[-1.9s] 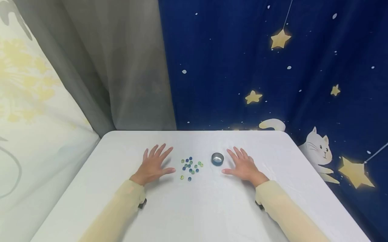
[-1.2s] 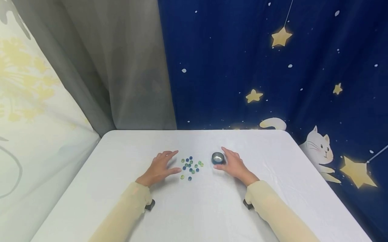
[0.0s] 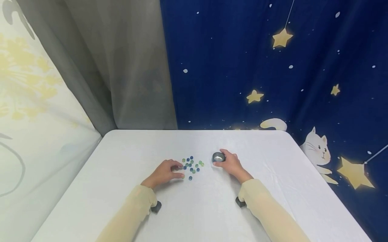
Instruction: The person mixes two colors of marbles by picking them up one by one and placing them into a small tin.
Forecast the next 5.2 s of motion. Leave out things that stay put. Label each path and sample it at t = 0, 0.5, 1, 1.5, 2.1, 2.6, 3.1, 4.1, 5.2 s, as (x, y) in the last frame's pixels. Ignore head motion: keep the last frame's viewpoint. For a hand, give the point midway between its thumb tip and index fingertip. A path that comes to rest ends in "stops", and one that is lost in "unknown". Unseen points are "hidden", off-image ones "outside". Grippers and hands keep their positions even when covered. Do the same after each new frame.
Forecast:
green glass marble: (182, 177) (182, 177) (182, 175) (182, 174) (183, 166) (186, 162) (190, 158) (196, 155) (203, 153)
left hand: (180, 172) (179, 174) (179, 175) (179, 175) (181, 167) (183, 162) (187, 159) (192, 156) (200, 153)

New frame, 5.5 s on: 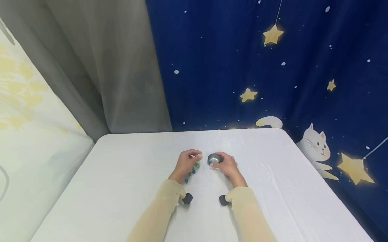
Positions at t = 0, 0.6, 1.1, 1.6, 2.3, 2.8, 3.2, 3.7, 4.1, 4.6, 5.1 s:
green glass marble: (201, 156) (202, 155) (205, 155) (207, 157) (211, 162) stops
left hand: (198, 155) (199, 155) (202, 155) (204, 157) (205, 156) (200, 156) (196, 157) (190, 159) (186, 159) (179, 162) (176, 168)

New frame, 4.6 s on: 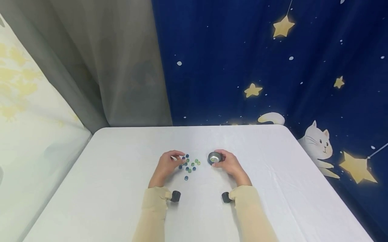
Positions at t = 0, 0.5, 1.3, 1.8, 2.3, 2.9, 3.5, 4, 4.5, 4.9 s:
blue glass marble: (180, 167) (180, 167) (180, 167) (181, 167) (181, 166) (181, 161) (185, 158) (187, 157) (193, 156) (196, 156)
left hand: (181, 158) (177, 164) (177, 168) (177, 168) (177, 167) (177, 162) (181, 158) (183, 157) (189, 157) (192, 157)

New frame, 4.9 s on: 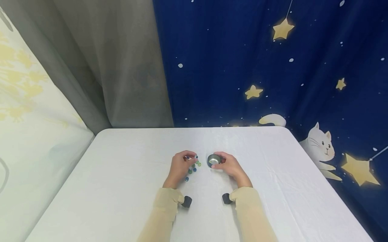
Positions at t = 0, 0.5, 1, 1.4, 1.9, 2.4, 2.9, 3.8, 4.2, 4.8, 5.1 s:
blue glass marble: (196, 157) (203, 158) (206, 158) (207, 158) (207, 159) (208, 159) (208, 165) hidden hidden hidden hidden
left hand: (193, 158) (199, 158) (203, 158) (203, 159) (204, 159) (205, 159) (202, 157) (186, 174) (184, 177) stops

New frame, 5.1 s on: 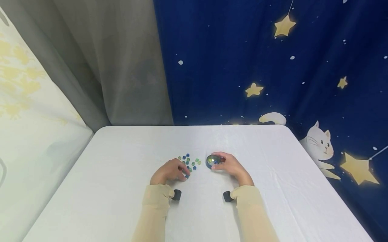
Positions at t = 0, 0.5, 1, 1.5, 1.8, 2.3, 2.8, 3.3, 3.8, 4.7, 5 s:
blue glass marble: (187, 177) (188, 177) (189, 174) (191, 168) (194, 165) (197, 161) (200, 159) (204, 159) (207, 158) hidden hidden
left hand: (183, 178) (184, 178) (186, 175) (188, 171) (190, 168) (193, 162) (197, 161) (202, 160) (204, 158) (205, 156) (200, 154)

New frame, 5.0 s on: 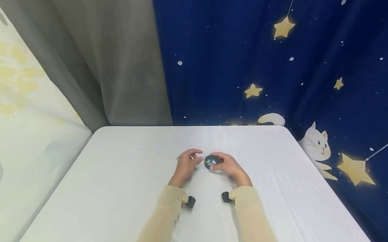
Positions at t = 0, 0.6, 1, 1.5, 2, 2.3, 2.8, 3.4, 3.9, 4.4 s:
left hand: (199, 155) (192, 154) (186, 154) (180, 152) (177, 152) (175, 154) stops

